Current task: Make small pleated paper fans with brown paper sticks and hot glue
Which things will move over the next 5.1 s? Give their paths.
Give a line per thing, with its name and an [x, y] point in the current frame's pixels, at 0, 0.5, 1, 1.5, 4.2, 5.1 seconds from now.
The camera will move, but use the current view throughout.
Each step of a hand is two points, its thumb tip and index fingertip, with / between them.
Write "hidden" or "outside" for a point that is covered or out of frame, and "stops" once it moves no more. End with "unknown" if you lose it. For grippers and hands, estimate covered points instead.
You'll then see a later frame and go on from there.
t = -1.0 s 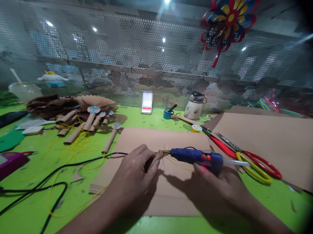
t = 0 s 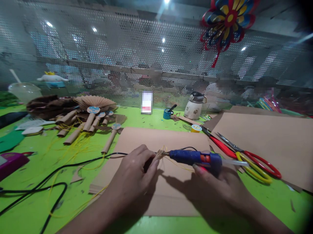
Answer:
folded pleated paper fan with yellow string: [159, 156] [159, 155] [159, 156] [159, 156] [158, 156] [158, 143]
left hand: [158, 159]/[159, 164] [159, 158]/[158, 164] [158, 160]/[158, 166] [158, 160]/[159, 166] [158, 160]/[158, 165] [161, 149]/[158, 144]

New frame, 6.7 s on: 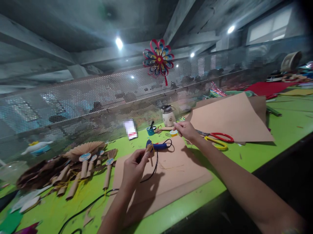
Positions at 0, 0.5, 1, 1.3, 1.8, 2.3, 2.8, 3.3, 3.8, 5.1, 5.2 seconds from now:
folded pleated paper fan with yellow string: [149, 150] [147, 149] [141, 145] [147, 146] [152, 149] [152, 150] [152, 149] [153, 151] stops
red and yellow scissors: [213, 138] [213, 138] [213, 138] [213, 138] [208, 136] [217, 130] [227, 124] [232, 127] stops
small brown paper sheet: hidden hidden hidden hidden [194, 141] [194, 141] [194, 141] [202, 146] [208, 155] [209, 157] [215, 161]
small dark brown paper scrap: [204, 146] [204, 146] [204, 146] [204, 146] [204, 146] [204, 146] [204, 146] [208, 153] [211, 170] [183, 147] [183, 147]
left hand: [151, 153]/[150, 153] [148, 152]/[147, 153] [144, 150]/[144, 148] [148, 152]/[147, 151] [153, 155]/[152, 154] [153, 156]/[152, 155] [153, 156]/[151, 154] [154, 156]/[152, 154] stops
right hand: [174, 124]/[173, 131] [174, 126]/[174, 128] [174, 131]/[175, 129] [182, 130]/[182, 128] [210, 140]/[213, 139] unknown

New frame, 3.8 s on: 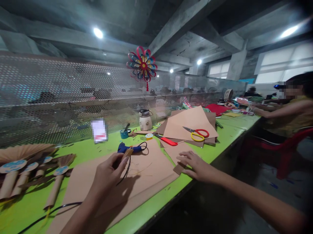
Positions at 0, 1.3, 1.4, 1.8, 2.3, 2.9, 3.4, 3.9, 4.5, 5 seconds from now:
folded pleated paper fan with yellow string: [128, 153] [128, 153] [129, 154] [114, 149] [93, 148] [109, 146] [128, 152] [108, 147] [113, 147] [112, 150]
small brown paper sheet: [178, 153] [179, 157] [182, 160] [189, 162] [143, 183] [140, 190] [143, 187] [144, 188] [147, 193] [145, 195]
small dark brown paper scrap: [179, 168] [157, 153] stops
left hand: [128, 159]/[126, 159] [129, 159]/[127, 159] [129, 159]/[127, 159] [117, 150]/[115, 156] [99, 147]/[99, 154] [111, 150]/[111, 152] [127, 157]/[127, 156] [111, 150]/[110, 153] [114, 152]/[113, 155] [113, 152]/[112, 156]
right hand: [183, 171]/[178, 162] [185, 172]/[181, 161] [191, 181]/[184, 163] [202, 169]/[193, 163] [148, 199]/[133, 189] [140, 218]/[133, 199] [157, 160]/[154, 158] [167, 205]/[159, 185] [172, 208]/[166, 202] [146, 185]/[146, 173]

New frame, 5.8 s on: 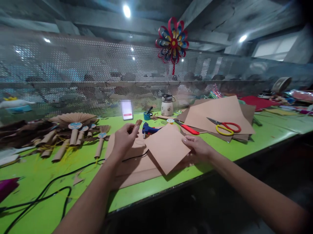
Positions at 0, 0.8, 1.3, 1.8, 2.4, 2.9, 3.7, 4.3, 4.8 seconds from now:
folded pleated paper fan with yellow string: [138, 124] [156, 131] [146, 127] [147, 128] [142, 127] [142, 127] [149, 134] [161, 140] [164, 144]
small brown paper sheet: [168, 148] [167, 167] [167, 167] [167, 167] [172, 165] [172, 158] [154, 173] [169, 159] [172, 162]
left hand: [139, 126]/[138, 129] [156, 135]/[155, 136] [147, 131]/[146, 133] [149, 130]/[147, 135] [145, 129]/[142, 134] [145, 127]/[142, 133] [153, 137]/[149, 141] [161, 142]/[158, 145] [161, 146]/[160, 149]
right hand: [180, 140]/[180, 145] [182, 169]/[178, 164] [181, 146]/[179, 146] [172, 157]/[165, 148] [183, 153]/[190, 152] [186, 165]/[188, 170] [160, 175]/[155, 164] [178, 146]/[172, 143] [178, 140]/[175, 145]

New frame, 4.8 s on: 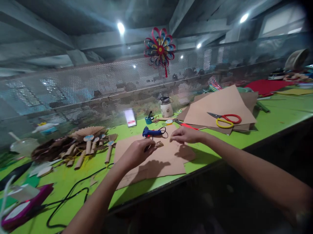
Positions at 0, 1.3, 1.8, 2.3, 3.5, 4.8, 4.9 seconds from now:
folded pleated paper fan with yellow string: [157, 145] [160, 164] [159, 167] [158, 167] [159, 165] stops
small brown paper sheet: [165, 161] [165, 161] [165, 160] [166, 154] stops
left hand: [155, 147]/[154, 150] [160, 166]/[160, 166] [158, 169]/[158, 169] [157, 169]/[158, 169] [158, 167]/[158, 168] [157, 165]/[161, 164] [157, 165]/[161, 164]

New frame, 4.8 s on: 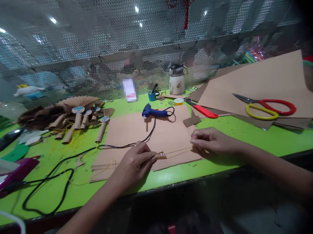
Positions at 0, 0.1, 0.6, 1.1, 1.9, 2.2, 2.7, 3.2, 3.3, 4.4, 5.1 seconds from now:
small brown paper sheet: [172, 146] [172, 146] [172, 146] [172, 146] [172, 146] [168, 149] [165, 150] [163, 149] [163, 150] [161, 148] [159, 152]
left hand: [156, 158]/[162, 156] [156, 158]/[162, 156] [156, 157]/[160, 158] [157, 158]/[156, 161] [156, 157]/[156, 158] [156, 156]/[155, 158] [154, 155]/[153, 157] [154, 154]/[153, 156] [153, 155]/[154, 156] [151, 154]/[153, 154] [150, 158]/[153, 158]
right hand: [191, 143]/[199, 148] [192, 144]/[201, 149] [190, 144]/[199, 147] [214, 134]/[215, 134] [199, 168]/[197, 171] [183, 165]/[181, 164] [172, 163]/[175, 162] [173, 164]/[170, 163] [172, 164]/[170, 164] [169, 161]/[168, 161] [171, 164]/[170, 169]

